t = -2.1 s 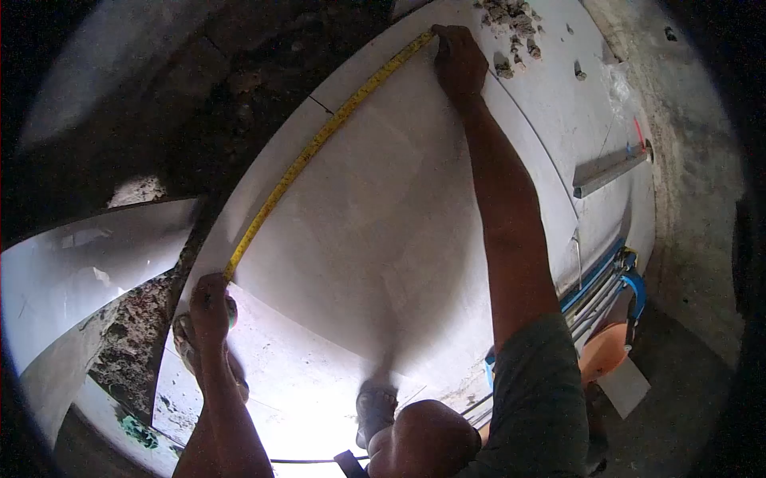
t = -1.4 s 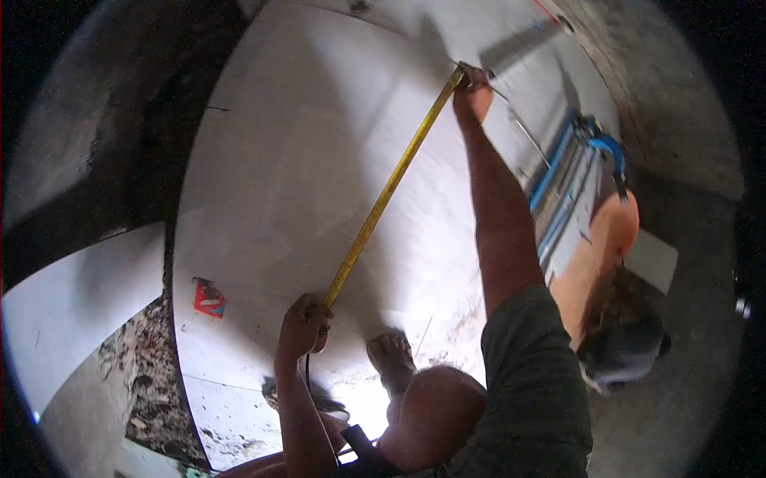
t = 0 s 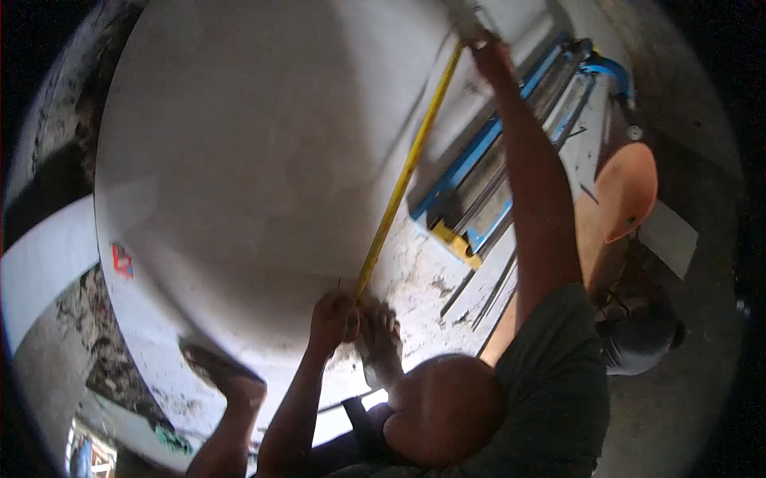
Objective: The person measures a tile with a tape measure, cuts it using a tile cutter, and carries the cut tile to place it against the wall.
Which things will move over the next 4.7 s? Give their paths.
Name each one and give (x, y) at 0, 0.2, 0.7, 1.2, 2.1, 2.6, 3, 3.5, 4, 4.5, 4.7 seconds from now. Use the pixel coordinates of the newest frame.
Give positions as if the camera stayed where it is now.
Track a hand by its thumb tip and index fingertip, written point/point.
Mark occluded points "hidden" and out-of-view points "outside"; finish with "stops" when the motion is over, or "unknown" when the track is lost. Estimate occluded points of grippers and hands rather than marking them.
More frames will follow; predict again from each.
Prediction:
green tape measure with yellow blade: (353, 318) (348, 318) (355, 316) (370, 318) (373, 314) (371, 312) (376, 307) (377, 303) stops
left hand: (351, 301)/(351, 306) (346, 300)/(348, 305) (349, 294)/(350, 300) (362, 295)/(361, 294) (365, 287)/(366, 287) (365, 285)/(366, 286) (365, 286)/(369, 288) (364, 288)/(367, 289) (365, 285)/(367, 288) (371, 289)/(374, 291) (365, 286)/(369, 288)
right hand: (465, 42)/(473, 31) (466, 43)/(465, 39) (457, 33)/(461, 32) (451, 48)/(459, 28) (447, 41)/(453, 30) (453, 35)/(455, 26) (459, 35)/(459, 28) (453, 34)/(454, 28) stops

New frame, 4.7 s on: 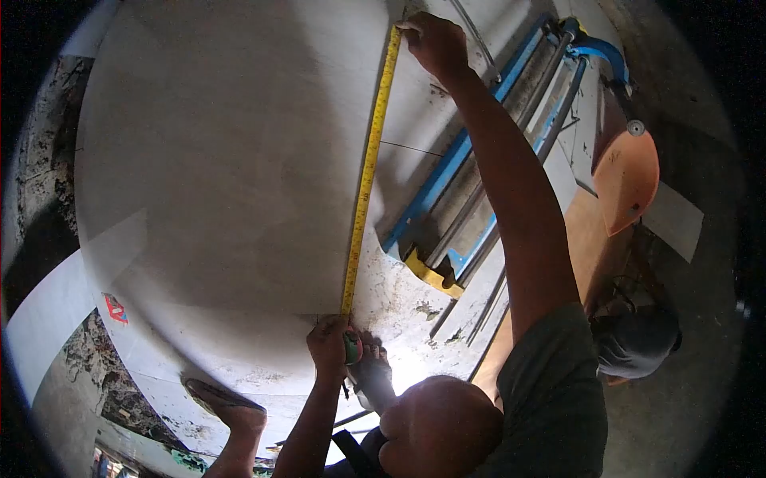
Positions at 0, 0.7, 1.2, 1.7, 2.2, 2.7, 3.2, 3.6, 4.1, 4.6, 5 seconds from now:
green tape measure with yellow blade: (352, 345) (349, 350) (323, 334) (340, 326) (342, 323) (357, 333) (376, 334) (390, 334) (406, 334) stops
narrow white tile strip: hidden hidden hidden hidden (561, 137) (563, 145) (566, 210) stops
thin pencil: (405, 22) (442, 36) (606, 201) hidden hidden hidden hidden hidden hidden hidden hidden
left hand: (343, 321)/(347, 322) (344, 326)/(344, 323) (367, 346)/(306, 293) (389, 325)/(322, 262) (384, 320)/(370, 285) (395, 334)/(393, 311) (429, 342)/(418, 329) (433, 341)/(429, 327) (321, 334)/(317, 325) (251, 342)/(232, 336) (224, 341)/(202, 341)
right hand: (407, 32)/(405, 23) (438, 36)/(436, 26) (590, 162)/(595, 162) (535, 131)/(557, 129) (559, 144)/(571, 148) (557, 162)/(560, 171) (546, 237)/(557, 240) (546, 197)/(557, 189) (478, 60)/(485, 50) outside outside

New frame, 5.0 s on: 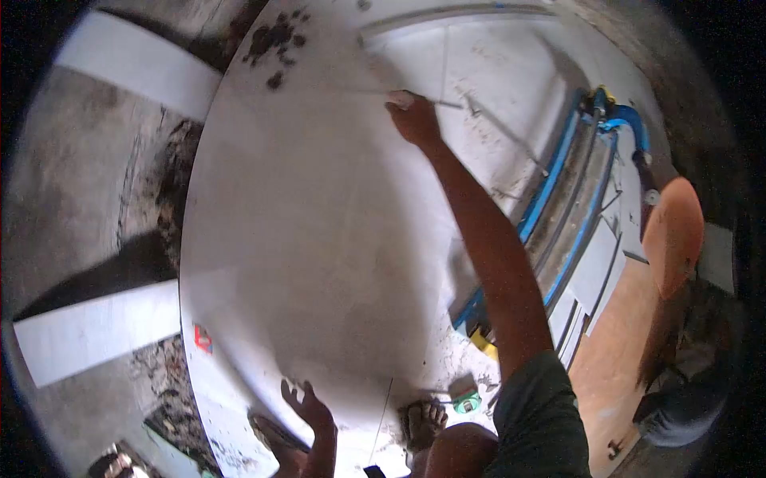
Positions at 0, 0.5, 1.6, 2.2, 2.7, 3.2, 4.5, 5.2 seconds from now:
large white square tile: (314, 233) (314, 233) (315, 251) (313, 248) (328, 245) (349, 242) (441, 104) (420, 134)
left hand: (308, 385)/(286, 382) (381, 394)/(350, 383) (383, 386)/(382, 395) (350, 400)/(368, 399) (283, 397)/(304, 387) (249, 399)/(263, 382) (286, 30)/(288, 22) (296, 49)/(297, 49)
right hand: (385, 107)/(390, 93) (422, 119)/(431, 99) (414, 98)/(431, 97) (416, 104)/(412, 85) (460, 118)/(438, 100) (533, 125)/(550, 139) (575, 211)/(551, 225) (496, 281)/(504, 271)

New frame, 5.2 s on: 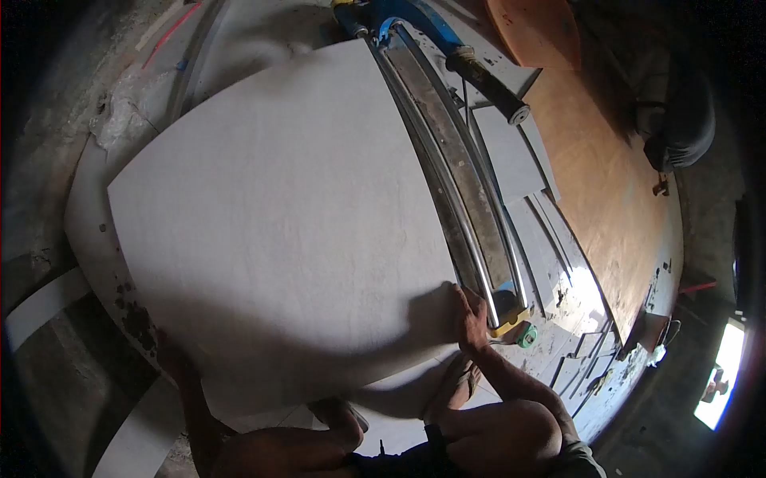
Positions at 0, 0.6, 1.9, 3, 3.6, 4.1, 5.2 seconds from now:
large white square tile: (281, 227) (290, 233) (311, 235) (310, 236) (304, 227) (320, 218) (335, 228)
blue tile cutter handle: (437, 30) (437, 30) hidden (539, 294) (531, 294) stops
left hand: (165, 337)/(163, 329) (177, 323)/(176, 319) (178, 294)/(173, 287) (180, 291)/(185, 292) (178, 286)/(185, 292) (186, 287)/(192, 287) (201, 300)/(205, 294)
right hand: (454, 306)/(452, 285) (457, 301)/(456, 299) (492, 105)/(509, 60) (561, 411)/(569, 397) (427, 352)/(413, 348) (439, 326)/(431, 326) (446, 313)/(439, 307)

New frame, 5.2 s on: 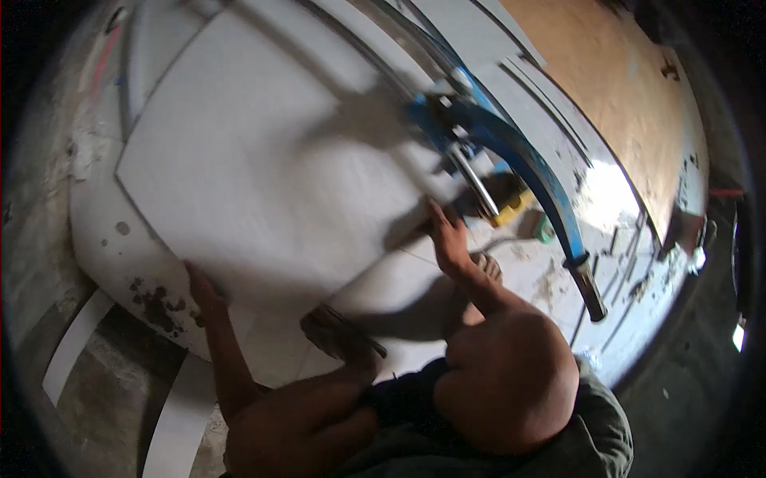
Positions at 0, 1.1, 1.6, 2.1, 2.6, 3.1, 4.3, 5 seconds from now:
large white square tile: (287, 149) (282, 127) (283, 126) (280, 132) (295, 138) (291, 126) (306, 147) (282, 134)
right hand: (432, 209)/(425, 204) (433, 219)/(427, 197) (436, 215)/(425, 194) (435, 216)/(426, 193) (426, 213)/(418, 205) (472, 300)/(457, 291) (433, 219)/(427, 231) (430, 218)/(426, 230)

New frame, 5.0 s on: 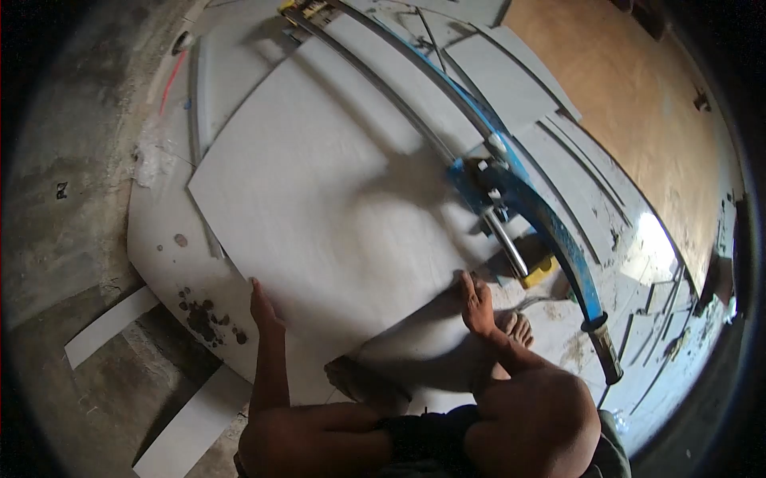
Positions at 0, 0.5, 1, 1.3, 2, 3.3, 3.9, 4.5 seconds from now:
large white square tile: (337, 185) (338, 187) (338, 186) (340, 185) (360, 201) (354, 188) (348, 191) (353, 194)
blue tile cutter handle: (552, 231) (552, 231) (552, 231) (552, 231) (552, 231) (552, 231) (554, 232) (375, 17)
left hand: (253, 282)/(262, 280) (254, 282)/(261, 281) (255, 284)/(263, 281) (254, 282)/(260, 281) (256, 283)/(259, 282) (256, 286)/(258, 282) (255, 282)/(265, 282) (271, 289)/(261, 292)
right hand: (466, 276)/(462, 287) (464, 277)/(461, 289) (466, 275)/(464, 289) (461, 279)/(459, 279) (466, 276)/(462, 286) (466, 288)/(461, 287) (601, 362)/(592, 356) (459, 36)/(453, 61)

